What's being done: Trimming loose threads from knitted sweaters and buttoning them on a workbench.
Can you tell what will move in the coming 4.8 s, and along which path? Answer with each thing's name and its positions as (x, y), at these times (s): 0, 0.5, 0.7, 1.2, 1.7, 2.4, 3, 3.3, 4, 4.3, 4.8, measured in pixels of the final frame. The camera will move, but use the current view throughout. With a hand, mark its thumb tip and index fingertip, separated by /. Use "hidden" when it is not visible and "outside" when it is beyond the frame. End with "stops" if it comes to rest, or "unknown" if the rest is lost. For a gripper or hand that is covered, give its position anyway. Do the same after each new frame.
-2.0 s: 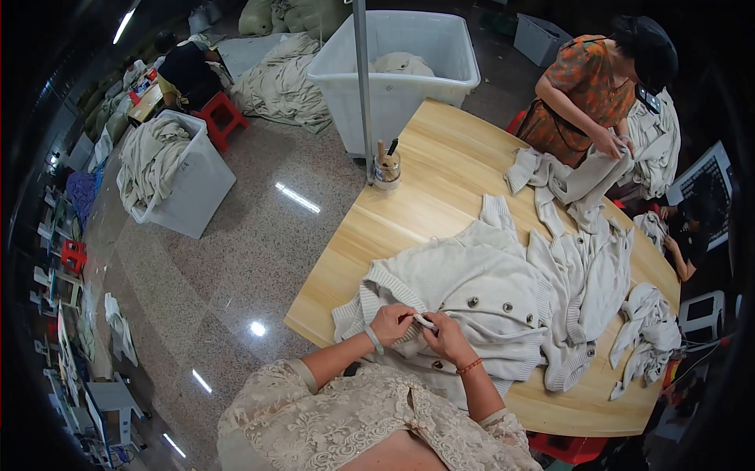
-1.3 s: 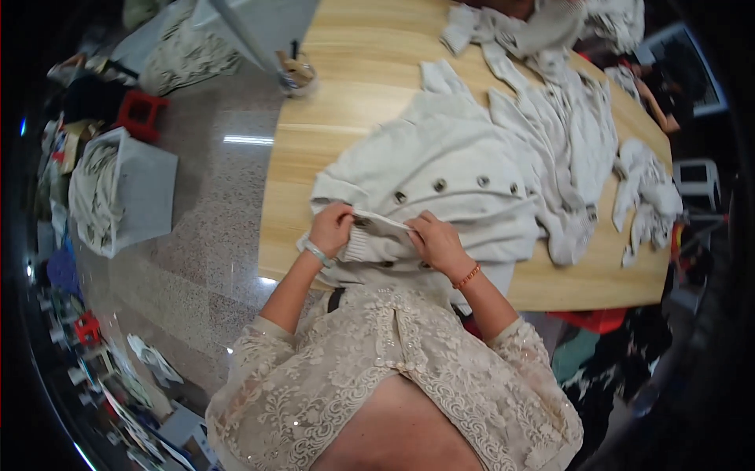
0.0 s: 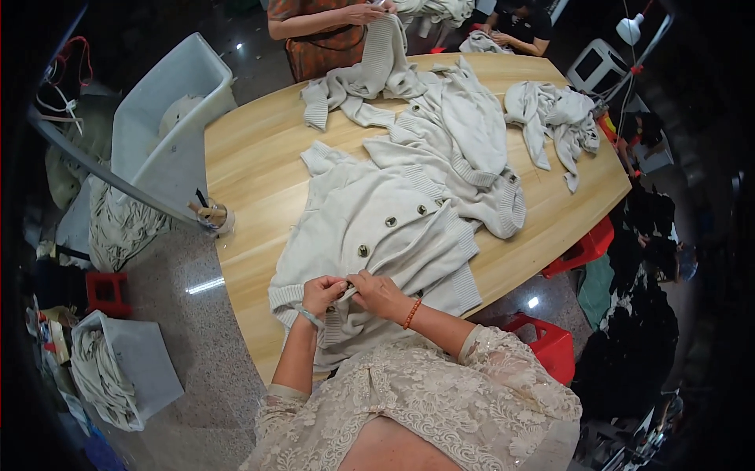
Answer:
cream knitted cardigan with dark buttons: (366, 230) (364, 234) (366, 239) (363, 238) (365, 233) (383, 228) (382, 233) stops
left hand: (345, 284)/(345, 281) (342, 291)/(348, 283) (342, 293)/(347, 286) (335, 288)/(332, 275) (366, 263)/(365, 263) (358, 274)/(363, 265) (352, 279)/(353, 279) (356, 276)/(353, 270) (390, 255)/(388, 258) (393, 266)/(393, 259) (387, 257)/(388, 255)
right hand: (357, 296)/(353, 279) (365, 290)/(357, 284) (365, 291)/(359, 289) (383, 277)/(383, 274) (382, 276)/(380, 268) (375, 273)/(374, 266) (376, 284)/(379, 281) (401, 275)/(401, 270) (401, 268)/(401, 255) (402, 267)/(399, 253) (407, 262)/(398, 254)

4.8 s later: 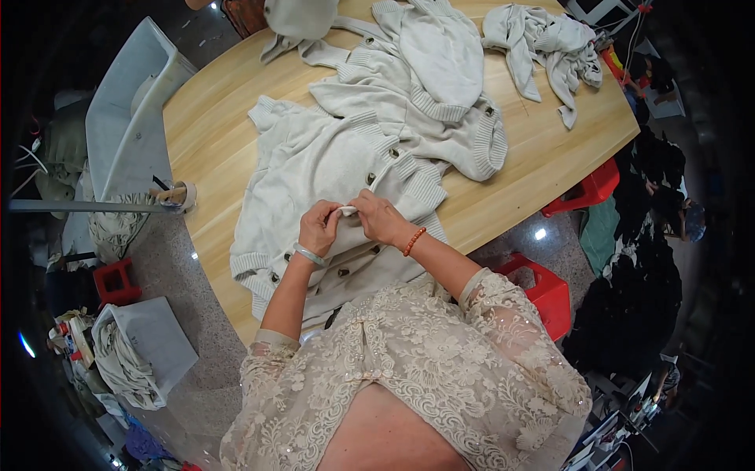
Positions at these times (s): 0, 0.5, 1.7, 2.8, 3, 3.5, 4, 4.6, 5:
left hand: (338, 211)/(340, 208) (339, 212)/(342, 211) (377, 192)/(377, 194) (368, 210)/(364, 207) (377, 207)/(375, 200) (404, 186)/(399, 183) (408, 189)/(405, 190) (397, 208)/(401, 200) (392, 209)/(399, 205)
right hand: (363, 214)/(352, 205) (361, 220)/(352, 214) (385, 208)/(383, 190) (398, 222)/(400, 217) (417, 221)/(421, 216) (424, 211)/(426, 205) (413, 210)/(416, 201) (417, 213)/(413, 200) (420, 211)/(412, 205)

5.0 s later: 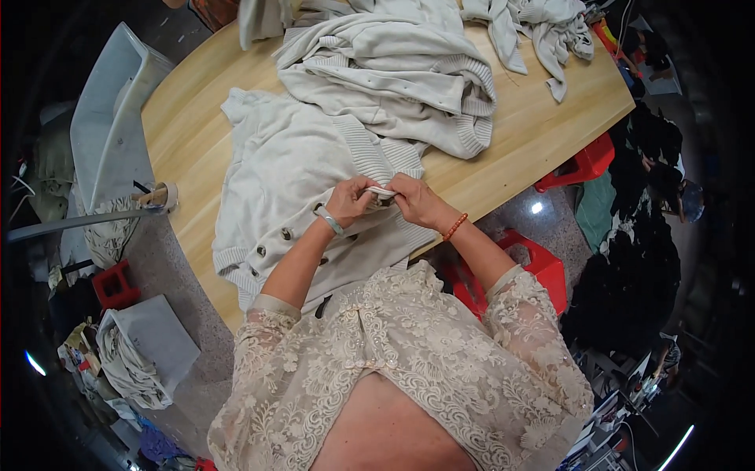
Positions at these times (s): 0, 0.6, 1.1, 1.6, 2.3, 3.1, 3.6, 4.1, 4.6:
cream knitted cardigan with dark buttons: (297, 177) (290, 184) (321, 176) (325, 172) (113, 126) hidden hidden hidden hidden
cream knitted cardigan with dark buttons: (372, 247) (372, 247) (372, 247) (372, 247) (372, 247) (323, 222) (299, 226) (317, 209) (327, 212)
left hand: (369, 193)/(376, 189) (297, 227)/(288, 206) (384, 246)/(341, 154) (282, 157)/(292, 139) (255, 236)/(248, 231) (274, 276)/(262, 274) (199, 253)/(196, 245) (237, 267)/(235, 265) (274, 296)/(269, 290)
right hand: (398, 194)/(389, 188) (418, 188)/(410, 174) (406, 205)/(407, 192) (393, 113)/(385, 102) (382, 187)/(377, 160) (366, 201)/(352, 182) (340, 209)/(307, 194) (392, 122)/(372, 110) (412, 196)/(405, 186)

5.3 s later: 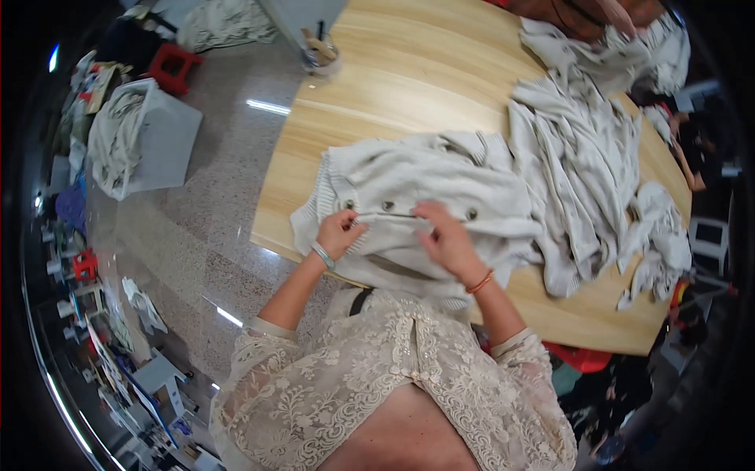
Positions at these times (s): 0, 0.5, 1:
left hand: (364, 228)/(360, 222) (371, 239)/(369, 242) (361, 198)/(359, 201)
right hand: (425, 234)/(421, 213) (376, 248)/(381, 244) (377, 245)/(377, 238)

